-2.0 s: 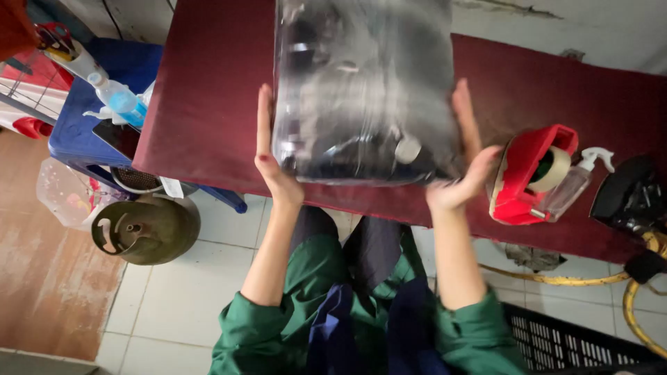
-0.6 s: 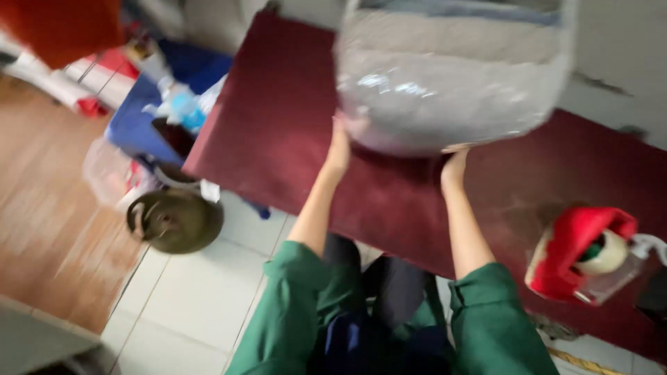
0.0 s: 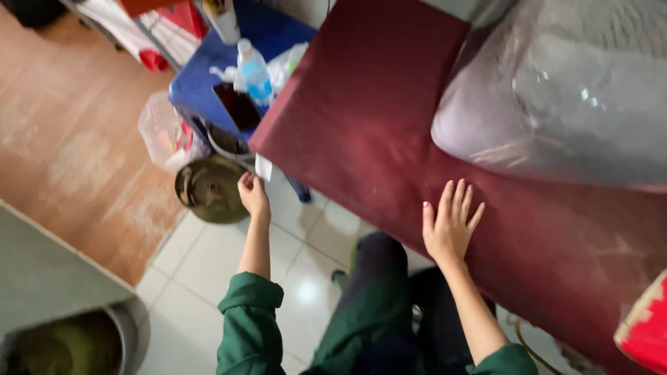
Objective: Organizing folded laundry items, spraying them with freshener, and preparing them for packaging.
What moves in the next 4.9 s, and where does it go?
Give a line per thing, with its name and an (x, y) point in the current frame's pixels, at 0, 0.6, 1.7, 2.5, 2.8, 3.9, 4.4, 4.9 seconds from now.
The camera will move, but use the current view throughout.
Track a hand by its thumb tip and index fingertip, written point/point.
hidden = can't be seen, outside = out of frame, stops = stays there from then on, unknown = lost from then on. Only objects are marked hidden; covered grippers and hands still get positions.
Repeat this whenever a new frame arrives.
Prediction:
white paper receipt: (264, 168) hidden (582, 156) outside outside outside outside (633, 0)
left hand: (252, 174)/(247, 171) (262, 141)/(263, 137) (539, 108)/(560, 44) outside outside outside outside outside
right hand: (427, 205)/(452, 183) (426, 190)/(453, 164) (620, 94)/outside (536, 102)/(615, 33) (531, 99)/(597, 26) (523, 111)/(573, 46) (520, 116)/(561, 61) (521, 126)/(563, 70)

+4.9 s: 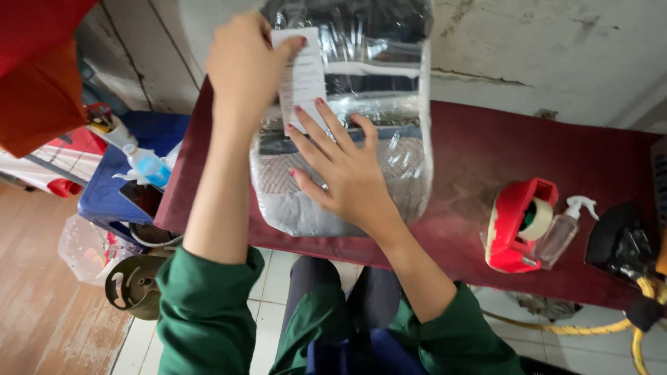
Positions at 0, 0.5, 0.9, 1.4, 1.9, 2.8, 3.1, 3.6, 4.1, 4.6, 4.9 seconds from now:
white paper receipt: (300, 79) (368, 202) (373, 229) (397, 235) (442, 307) (467, 318) (470, 320) (465, 323) (457, 325) (458, 333) (462, 332)
left hand: (297, 38)/(266, 41) (357, 166)/(354, 162) (364, 199)/(358, 174) (394, 226)/(393, 198) (452, 293)/(450, 286) (477, 296)/(477, 291) (481, 302)/(482, 295) (483, 312)/(483, 300) (479, 308)/(477, 293) (481, 312)/(483, 289) (489, 314)/(486, 294)
right hand: (296, 170)/(293, 129) (383, 101)/(373, 82) (394, 202)/(394, 194) (417, 228)/(409, 213) (468, 293)/(461, 282) (539, 294)/(532, 299) (530, 297)/(519, 302) (485, 296)/(482, 300) (506, 317)/(500, 311) (489, 302)/(486, 299) (486, 303)/(486, 303)

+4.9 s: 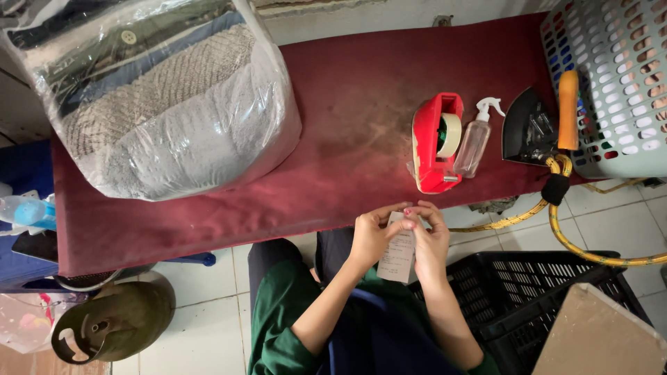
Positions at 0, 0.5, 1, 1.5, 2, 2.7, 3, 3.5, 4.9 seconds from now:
white paper receipt: (397, 249) (393, 238) (392, 235) (381, 236) (369, 223) (286, 198) (91, 113) outside (42, 5)
left hand: (411, 222)/(406, 206) (398, 211)/(393, 191) (396, 216)/(389, 194) (387, 213)/(378, 187) (373, 198)/(365, 178) (286, 165)/(288, 134) (58, 64)/(29, 24) outside outside
right hand: (410, 214)/(411, 214) (419, 213)/(417, 203) (425, 208)/(425, 199) (452, 171)/(447, 173) (461, 195)/(458, 181) (396, 189)/(385, 186) (275, 136)/(269, 95) outside outside

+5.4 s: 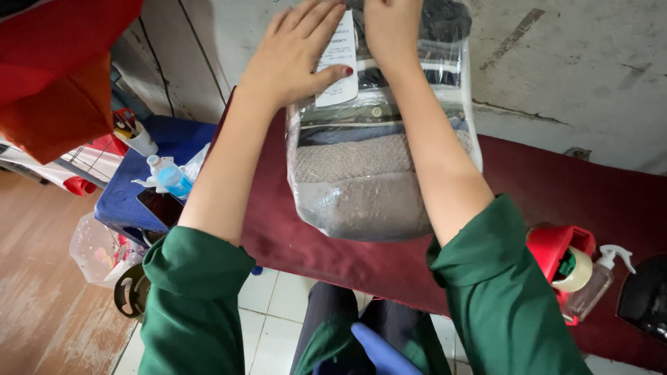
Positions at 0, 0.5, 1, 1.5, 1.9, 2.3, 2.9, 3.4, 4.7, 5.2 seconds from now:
plastic-wrapped bundle of folded clothes: (381, 120) (381, 120) (381, 120) (381, 120) (381, 120) (381, 120) (381, 120) (381, 120) (392, 148) (313, 221)
white paper receipt: (337, 58) (340, 91) (340, 96) stops
left hand: (345, 71)/(335, 3) (351, 132)/(345, 33) (344, 116)/(331, 42) (343, 114)/(328, 47) (344, 119)/(329, 48) (345, 118)/(328, 50) (347, 144)/(328, 52) (340, 139)/(327, 49) (344, 84)/(315, 59) (190, 232)/(201, 207)

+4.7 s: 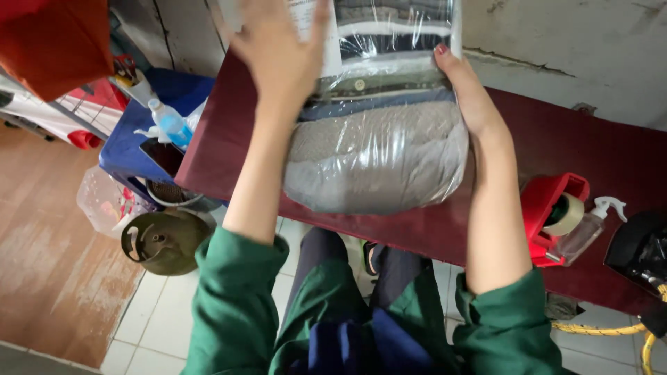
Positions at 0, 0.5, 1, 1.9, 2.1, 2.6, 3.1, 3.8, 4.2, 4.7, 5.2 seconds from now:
plastic-wrapped bundle of folded clothes: (377, 89) (296, 161) (135, 353) (197, 319) (188, 326) (183, 314) (183, 314) hidden hidden hidden hidden
red tape dispenser: (552, 219) (552, 219) (552, 219) (552, 219) (552, 219) (552, 219) (552, 219) (552, 219) (526, 254) (512, 262) outside
clear spray bottle with white trigger: (584, 233) (584, 233) (584, 233) (584, 233) (584, 233) (584, 233) (584, 233) (584, 233) (584, 233) (584, 233) outside
left hand: (324, 12)/outside (180, 168)/(192, 148) outside (157, 318)/(122, 343) (170, 301)/(139, 302) (165, 310)/(130, 313) (226, 289)/(202, 288) (394, 327)/(402, 314) (552, 352)/(536, 278) (517, 328)/(512, 276) outside
right hand: (444, 52)/(426, 44) (336, 184)/(369, 113) (142, 323)/(151, 261) (217, 297)/(227, 274) (209, 313)/(217, 282) (186, 331)/(159, 310) (347, 267)/(360, 228) outside outside (557, 345)/(614, 371) outside

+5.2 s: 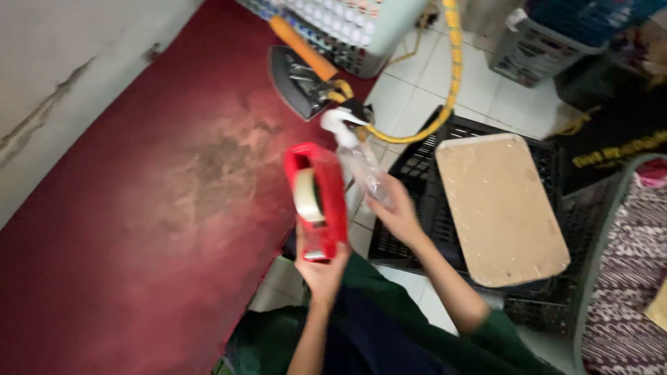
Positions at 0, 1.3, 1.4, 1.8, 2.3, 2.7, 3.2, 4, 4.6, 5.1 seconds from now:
red tape dispenser: (316, 202) (490, 191) (490, 191) (490, 191) (490, 191) (490, 191) (490, 191) (490, 191) (490, 191) hidden
clear spray bottle with white trigger: (361, 167) (532, 210) (519, 194) (519, 194) (519, 194) (519, 194) (519, 194) hidden hidden hidden
left hand: (342, 241)/(304, 216) (459, 235)/(438, 201) (450, 234)/(433, 201) (398, 206)/(383, 172) (338, 81)/(304, 26) outside (359, 14)/outside outside outside outside
right hand: (369, 202)/(378, 176) (514, 228)/(530, 210) (512, 220)/(535, 199) (436, 180)/(467, 149) (331, 83)/(373, 31) outside outside (381, 26)/(368, 35) outside (348, 62)/(375, 98)

